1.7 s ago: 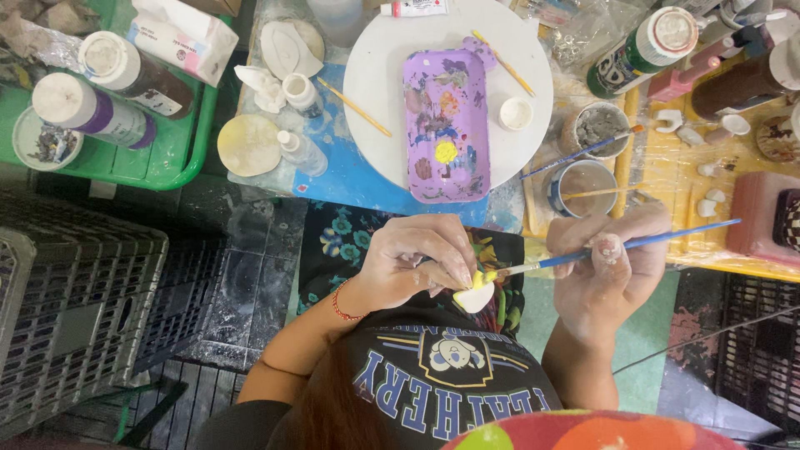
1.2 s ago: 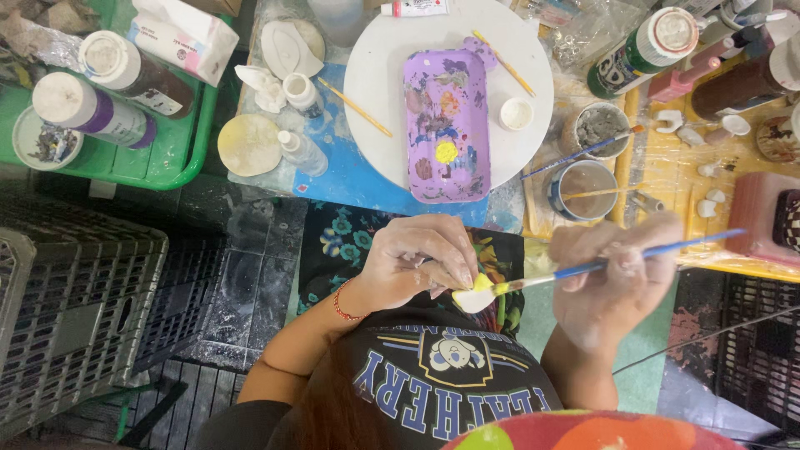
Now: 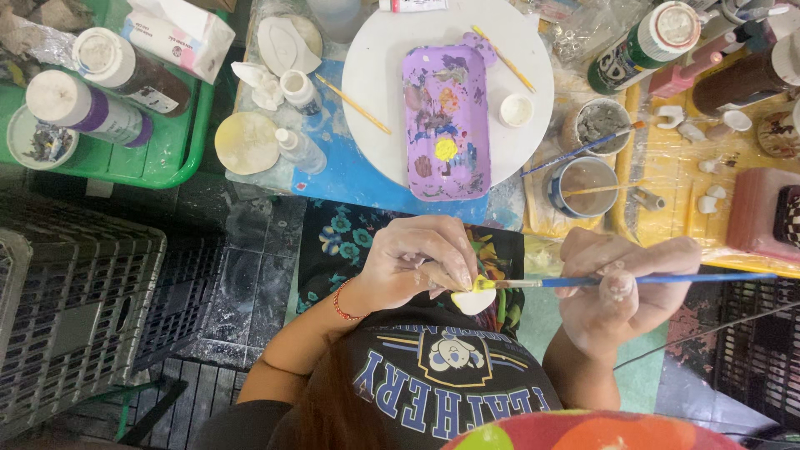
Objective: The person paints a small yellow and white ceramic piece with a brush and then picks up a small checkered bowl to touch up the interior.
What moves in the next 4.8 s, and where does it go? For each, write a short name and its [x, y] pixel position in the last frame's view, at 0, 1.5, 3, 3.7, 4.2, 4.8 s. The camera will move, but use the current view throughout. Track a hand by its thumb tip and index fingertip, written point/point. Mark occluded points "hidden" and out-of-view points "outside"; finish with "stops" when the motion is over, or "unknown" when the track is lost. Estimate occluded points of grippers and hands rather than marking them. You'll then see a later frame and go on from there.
small yellow and white ceramic keychain charm: [474, 297] [470, 266] [468, 257] stops
blue-handled paintbrush with yellow-stained bristles: [624, 280] [522, 354] [517, 346] [533, 347] [545, 347] [524, 354]
left hand: [452, 274]/[461, 275] [459, 278]/[448, 265] [461, 265]/[446, 256] stops
right hand: [623, 276]/[636, 263] [498, 335]/[528, 350] [499, 354]/[533, 347] [525, 331]/[545, 333] [526, 334]/[542, 332] [516, 336]/[538, 346]

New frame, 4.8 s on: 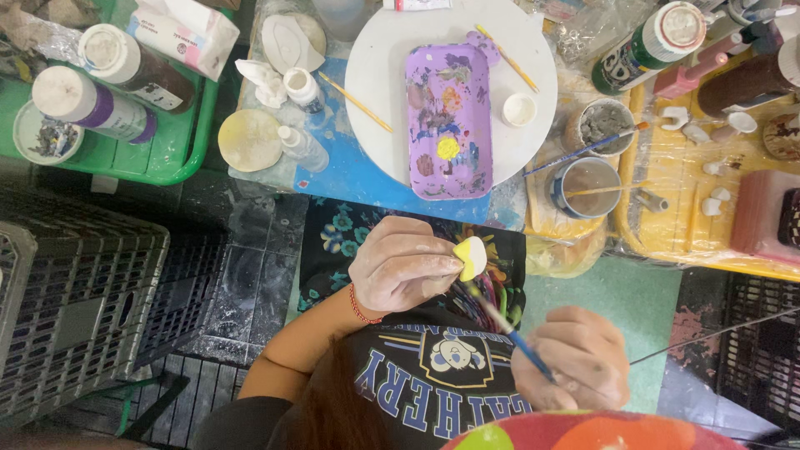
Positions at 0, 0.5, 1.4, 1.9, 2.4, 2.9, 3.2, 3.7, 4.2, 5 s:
blue-handled paintbrush with yellow-stained bristles: [528, 352] [538, 347] [532, 349] [515, 352] [529, 349] [544, 357] [524, 344] [518, 352] [520, 347] [561, 345]
right hand: [520, 334]/[542, 345] [536, 337]/[564, 341] [536, 340]/[557, 352] [510, 356]/[533, 352] [536, 356]/[552, 348] [521, 337]/[557, 352] [499, 329]/[546, 354] [505, 345]/[540, 361] [523, 357]/[545, 354] [584, 352]/[614, 350]

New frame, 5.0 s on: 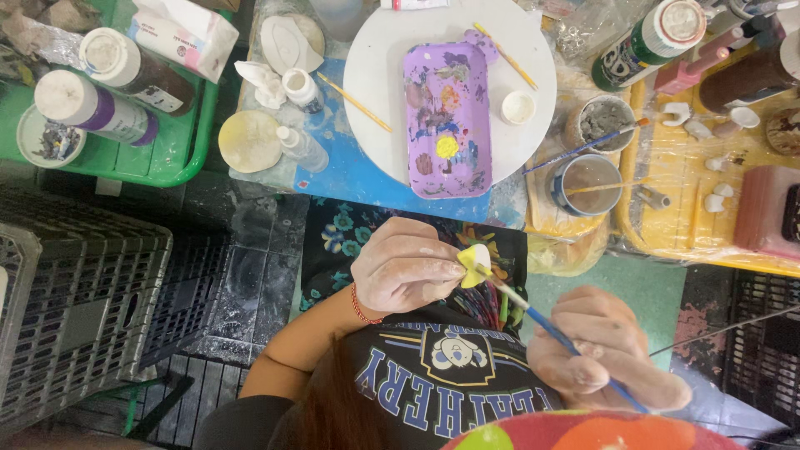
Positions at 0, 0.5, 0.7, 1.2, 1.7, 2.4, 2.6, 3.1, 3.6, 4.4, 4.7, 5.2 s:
small yellow and white ceramic keychain charm: [474, 264] [471, 261] [477, 278] [478, 292] [478, 294] [480, 297] stops
blue-handled paintbrush with yellow-stained bristles: [564, 341] [583, 350] [647, 288] [614, 259] [633, 260] [642, 289] [638, 300] [647, 292] [637, 260] [602, 265] [593, 264] [602, 258]
left hand: [466, 273]/[452, 260] [456, 270]/[448, 256] [457, 278]/[459, 262] [454, 283]/[461, 271] [457, 286]/[460, 274] [460, 289]/[465, 278] [455, 289]/[463, 277] [456, 289]/[462, 279] stops
right hand: [587, 348]/[618, 346] [626, 346]/[623, 342] [676, 279]/[662, 273] [633, 250]/[618, 256] [648, 244]/[644, 247] [663, 281]/[662, 272] [659, 293]/[661, 275] [667, 278]/[666, 271] [648, 244]/[645, 251] [619, 254]/[605, 262] [613, 253]/[600, 261] [623, 241]/[608, 256]

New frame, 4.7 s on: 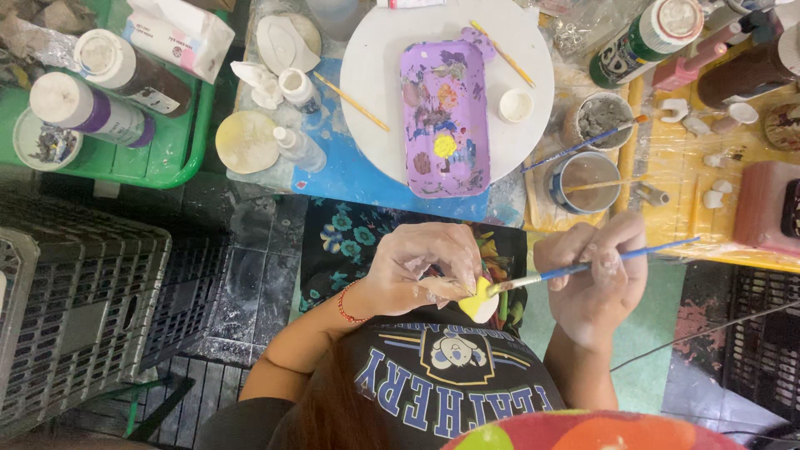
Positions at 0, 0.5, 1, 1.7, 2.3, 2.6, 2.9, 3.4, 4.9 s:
small yellow and white ceramic keychain charm: [481, 301] [481, 301] [480, 302] [479, 300] [474, 274] [472, 272] stops
blue-handled paintbrush with yellow-stained bristles: [592, 265] [602, 258] [608, 262] [636, 317] [520, 349] [524, 356] [545, 350] [536, 350] [571, 353]
left hand: [463, 295]/[460, 285] [461, 293]/[465, 282] [458, 294]/[465, 284] [459, 292]/[463, 282] [466, 283]/[455, 270] [465, 275]/[449, 268] [465, 277]/[447, 268] [467, 275]/[447, 269] [459, 283]/[446, 268]
right hand: [613, 254]/[600, 262] [623, 242]/[608, 256] [628, 255]/[611, 265] [654, 314]/[647, 305] [515, 352]/[544, 360] [518, 349]/[535, 357] [532, 365]/[554, 351] [531, 352]/[570, 355] [574, 366]/[615, 353]

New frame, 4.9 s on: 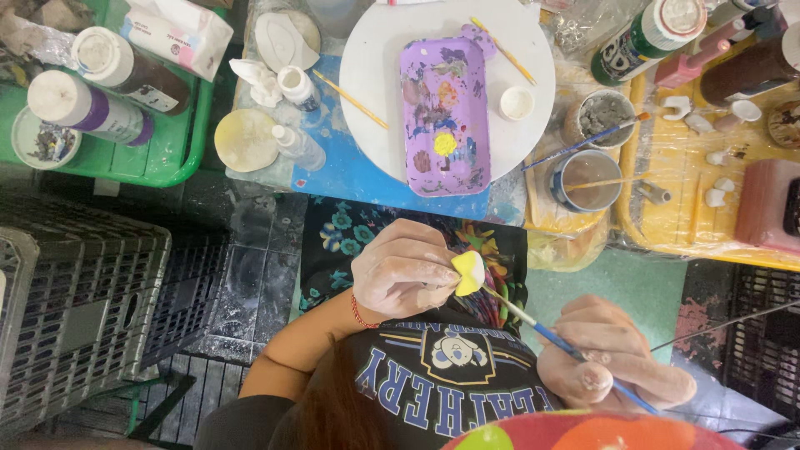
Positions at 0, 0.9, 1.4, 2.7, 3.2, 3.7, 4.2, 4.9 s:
small yellow and white ceramic keychain charm: [469, 273] [469, 270] [470, 269] [477, 253] [478, 246] [487, 259] [482, 253] [486, 251]
blue-handled paintbrush with yellow-stained bristles: [572, 352] [557, 351] [545, 353] [617, 340] [605, 275] [576, 248] [552, 230] [548, 242]
left hand: [461, 282]/[447, 268] [465, 279]/[448, 265] [464, 277]/[447, 263] [456, 256]/[457, 240] [462, 249]/[453, 239] [454, 268]/[468, 245] [456, 263]/[466, 242] [445, 273]/[458, 207]
right hand: [576, 365]/[617, 352] [559, 356]/[602, 355] [532, 343]/[550, 348] [638, 351]/[591, 316] [630, 293]/[613, 270] [487, 301]/[558, 273] [480, 277]/[540, 263] [495, 271]/[539, 255]

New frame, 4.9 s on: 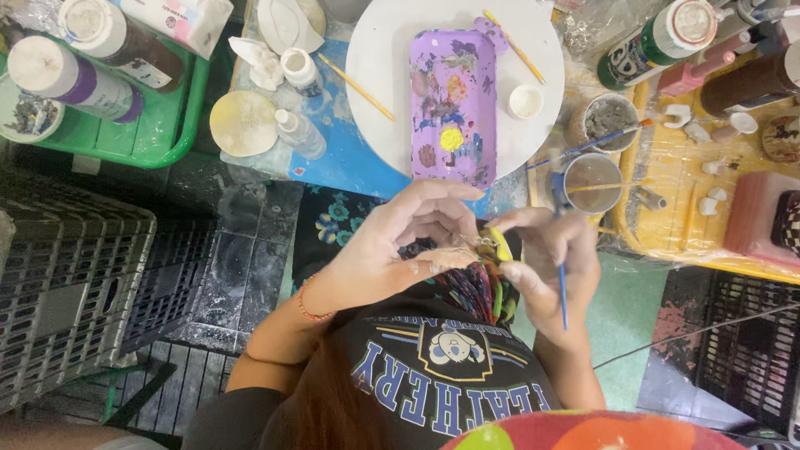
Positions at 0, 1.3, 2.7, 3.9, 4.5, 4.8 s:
small yellow and white ceramic keychain charm: [499, 245] [443, 1] outside [446, 86] [450, 170] [424, 174]
blue-handled paintbrush with yellow-stained bristles: [560, 238] [513, 211] [547, 187] [573, 185] [604, 232] [556, 209]
left hand: [459, 265]/[475, 198] outside outside outside [414, 51]/[439, 60] [383, 69]/[405, 77]
right hand: [506, 266]/[549, 251] [556, 215]/[501, 213] [565, 186]/[545, 179] [597, 215]/[580, 192] [652, 239]/[621, 241] [588, 213]/[579, 212]

